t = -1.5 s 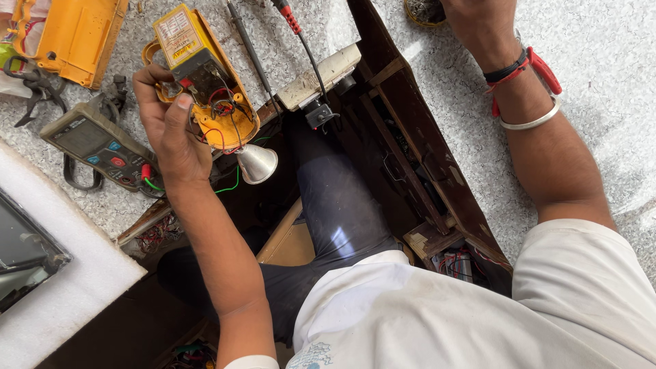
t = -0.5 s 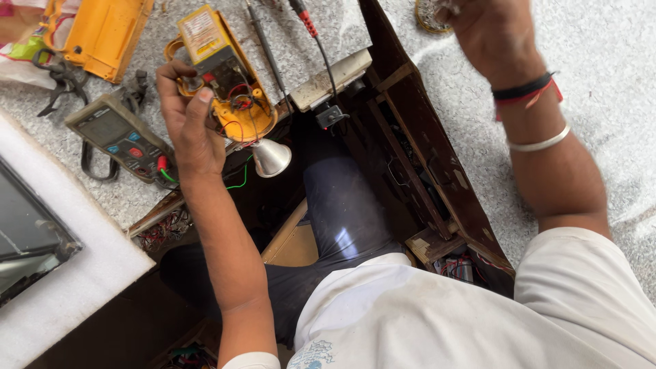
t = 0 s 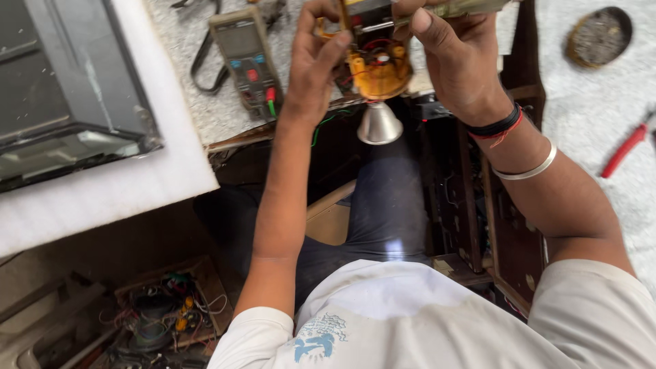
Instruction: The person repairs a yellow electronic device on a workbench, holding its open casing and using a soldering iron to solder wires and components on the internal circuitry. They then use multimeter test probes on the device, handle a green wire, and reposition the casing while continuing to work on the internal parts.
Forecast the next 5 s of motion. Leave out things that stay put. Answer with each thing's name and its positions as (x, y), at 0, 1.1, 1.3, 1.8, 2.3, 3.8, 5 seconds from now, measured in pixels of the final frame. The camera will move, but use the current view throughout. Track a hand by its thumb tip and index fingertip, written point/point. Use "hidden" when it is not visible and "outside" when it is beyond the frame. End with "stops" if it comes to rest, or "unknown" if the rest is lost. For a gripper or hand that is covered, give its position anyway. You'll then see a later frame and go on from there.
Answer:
yellow open torch casing with battery and reflector: (376, 43) (385, 37) (386, 37) (387, 37) (387, 37) (389, 37) (390, 48)
translucent tester screwdriver: (451, 8) (452, 19) (449, 20) (452, 19) (458, 23) hidden hidden
left hand: (346, 40)/(337, 18) (358, 44)/(348, 24) (358, 44)/(348, 24) (361, 45)/(351, 25) (360, 43)/(349, 24) (358, 39)/(352, 14) (362, 45)/(355, 7)
right hand: (426, 19)/(415, 11) (433, 35)/(437, 16) (428, 37)/(434, 17) (431, 34)/(439, 18) (435, 37)/(440, 23) (516, 14)/outside (406, 50)/(382, 39)

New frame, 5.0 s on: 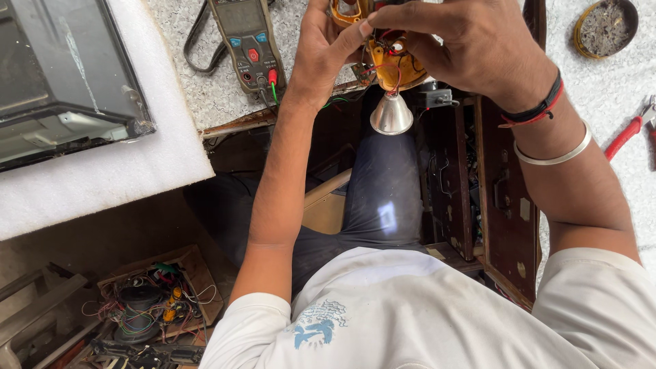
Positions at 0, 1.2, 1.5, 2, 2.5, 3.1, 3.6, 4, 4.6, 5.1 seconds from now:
yellow open torch casing with battery and reflector: (393, 33) (385, 15) (384, 12) (382, 10) (384, 10) (380, 15) (383, 12) (386, 16) stops
red and black soldering iron: hidden hidden hidden hidden outside (608, 12) (557, 21) (499, 38) (486, 44) (485, 47)
right hand: (412, 35)/(389, 22) (435, 27)/(390, 15) (430, 29)/(385, 18) outside outside outside/(648, 3) (598, 32)/(588, 19) (505, 56)/(512, 35) (495, 63)/(496, 49) (502, 65)/(495, 52)

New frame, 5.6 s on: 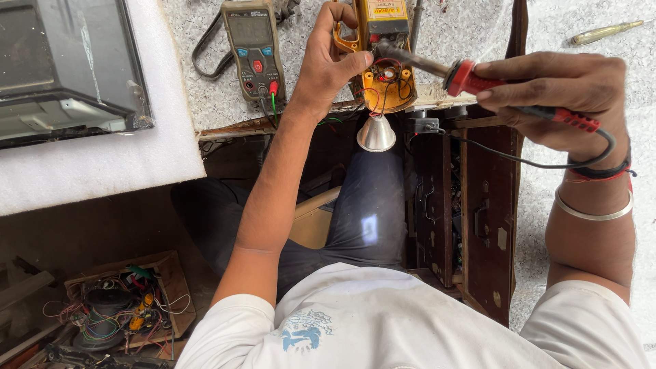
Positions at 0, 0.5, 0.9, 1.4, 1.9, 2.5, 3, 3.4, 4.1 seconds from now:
red and black soldering iron: (475, 80) (471, 81) (472, 80) (469, 82) (467, 83) (487, 76) (468, 81) (460, 94) (489, 73)
right hand: (490, 104)/(482, 90) (493, 105)/(479, 91) (490, 106)/(482, 90) (490, 109)/(481, 92) (493, 110)/(477, 95) (503, 103)/(499, 86) (488, 110)/(478, 92) (480, 116)/(465, 112) (501, 98)/(500, 81)

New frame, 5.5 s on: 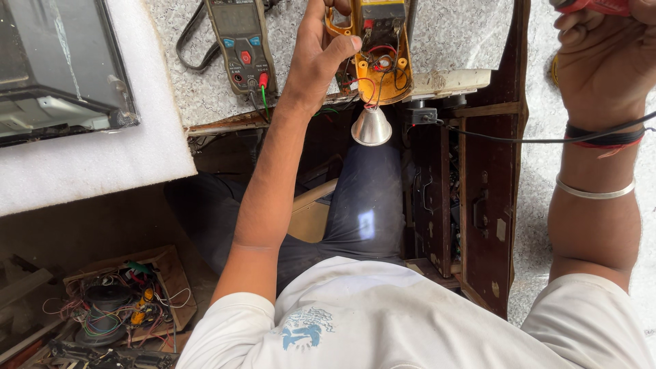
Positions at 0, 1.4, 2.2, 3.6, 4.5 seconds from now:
red and black soldering iron: (594, 5) (461, 77) (465, 73) (563, 14) (486, 27)
right hand: (628, 6)/(591, 19) (475, 104)/(471, 89) (475, 99)/(474, 87) (549, 39)/(553, 33) (531, 10)/(525, 12)

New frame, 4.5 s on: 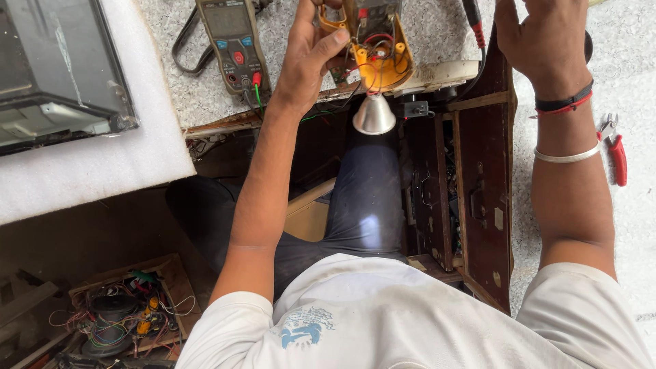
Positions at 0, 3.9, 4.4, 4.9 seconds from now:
yellow open torch casing with battery and reflector: (377, 33) (399, 22) (399, 22) (373, 30)
left hand: (343, 35)/outside (526, 92)/(524, 42) unknown
right hand: (515, 2)/(509, 4) (616, 49)/(593, 71) (576, 26)/(541, 50) (464, 29)/(466, 11)

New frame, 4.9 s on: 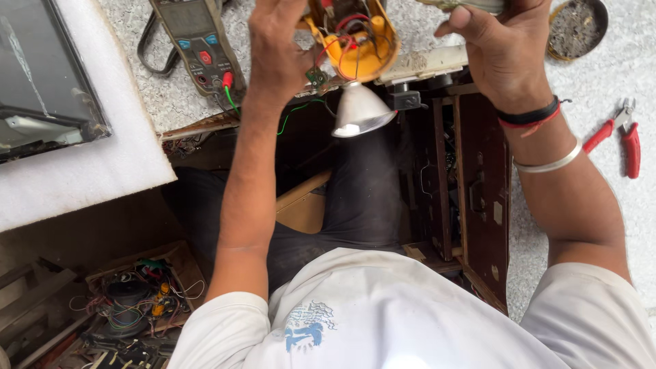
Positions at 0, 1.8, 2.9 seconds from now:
left hand: (342, 33)/outside (330, 28)/outside (305, 55)/(312, 9)

